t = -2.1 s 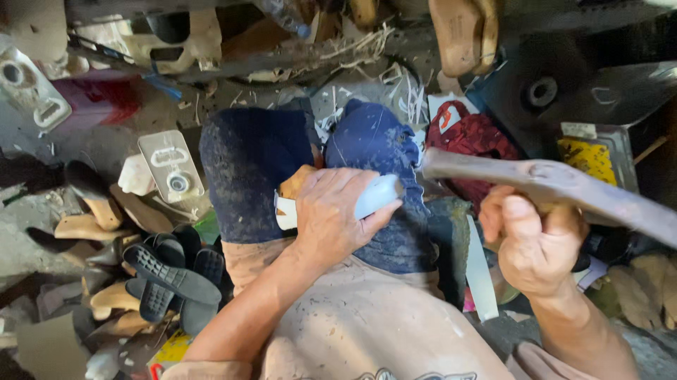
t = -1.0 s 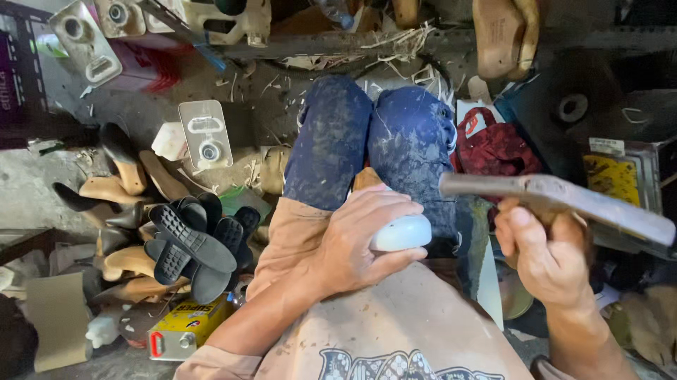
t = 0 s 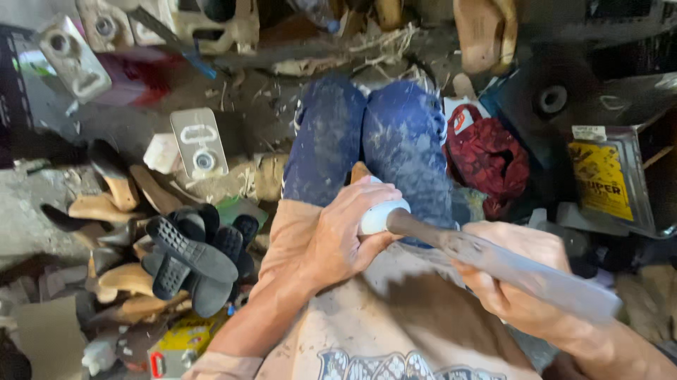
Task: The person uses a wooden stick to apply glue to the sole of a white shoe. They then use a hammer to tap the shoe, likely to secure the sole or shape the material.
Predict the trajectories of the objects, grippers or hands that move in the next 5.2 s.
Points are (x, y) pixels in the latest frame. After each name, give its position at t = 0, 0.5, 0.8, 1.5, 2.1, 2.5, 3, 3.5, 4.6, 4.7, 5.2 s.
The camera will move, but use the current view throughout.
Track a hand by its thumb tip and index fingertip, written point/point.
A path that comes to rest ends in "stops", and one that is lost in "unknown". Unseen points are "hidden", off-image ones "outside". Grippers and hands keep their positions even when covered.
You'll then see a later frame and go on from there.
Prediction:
white shoe on wooden last: (374, 205) (372, 204) (367, 204) (337, 217) (336, 213) (368, 211) (408, 189) (402, 183) (406, 181) stops
metal cobbler's hammer: (492, 259) (471, 266) (482, 239) (477, 194) (442, 240) (523, 202) (589, 235) (531, 240) (548, 205) (596, 205) (588, 200)
left hand: (398, 236)/(395, 196) (388, 235)/(391, 195) (384, 234)/(384, 194) (318, 254)/(326, 213) (311, 257)/(321, 221) (392, 253)/(387, 205) (462, 220)/(449, 187) (458, 207)/(449, 181) (453, 200)/(447, 178) (461, 198)/(448, 176) (458, 197)/(447, 176)
right hand: (489, 238)/(509, 232) (467, 263)/(473, 257) (464, 248)/(452, 236) (449, 208)/(444, 219) (414, 251)/(420, 252) (493, 215)/(482, 223) (552, 235)/(536, 259) (516, 249)/(519, 226) (518, 217)/(520, 212) (539, 216)/(527, 231) (539, 208)/(528, 214)

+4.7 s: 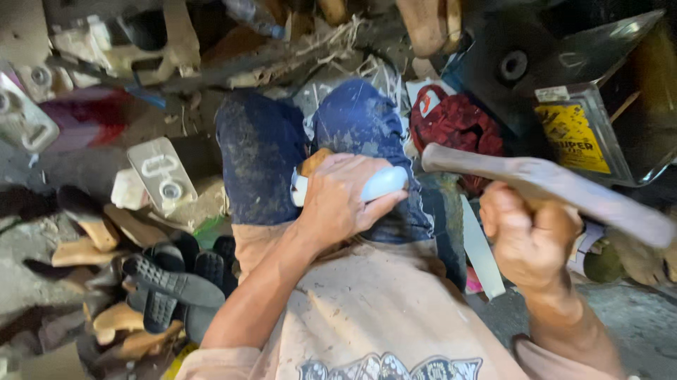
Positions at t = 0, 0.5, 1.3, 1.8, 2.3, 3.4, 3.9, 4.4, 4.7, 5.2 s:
white shoe on wooden last: (351, 182) (353, 183) (352, 179) (315, 216) (322, 218) (298, 293) (231, 250) (209, 249) (209, 253) (212, 267)
metal cobbler's hammer: (540, 179) (528, 179) (533, 165) (468, 180) (446, 236) (479, 46) outside hidden hidden hidden
left hand: (406, 196)/(391, 175) (404, 194)/(391, 175) (393, 189)/(383, 170) (347, 245)/(338, 205) (353, 241)/(345, 207) (227, 251)/(224, 218) (146, 230)/(198, 203) (153, 248)/(181, 219) (155, 255)/(181, 227) (124, 300)/(150, 240)
right hand: (488, 200)/(481, 215) (482, 194)/(476, 200) (485, 180)/(470, 201) (440, 197)/(438, 206) (415, 249)/(415, 229) (470, 73)/(466, 93) outside (391, 103)/(388, 81) (384, 99)/(381, 83) (386, 97)/(382, 86)

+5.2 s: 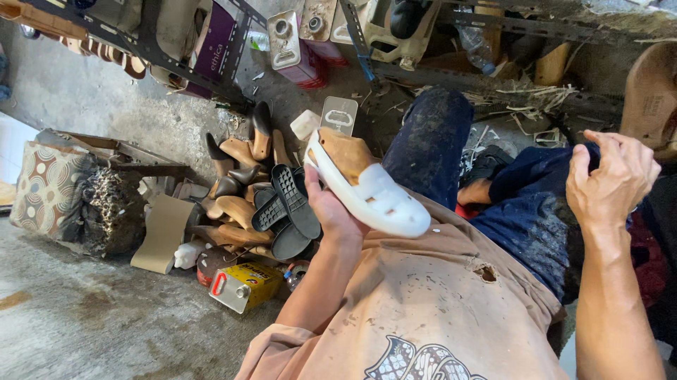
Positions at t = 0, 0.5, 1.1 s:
white shoe on wooden last: (365, 185) (390, 200) (397, 203)
left hand: (310, 165)/(342, 142) (342, 153)/(394, 133) (355, 151)/(420, 135)

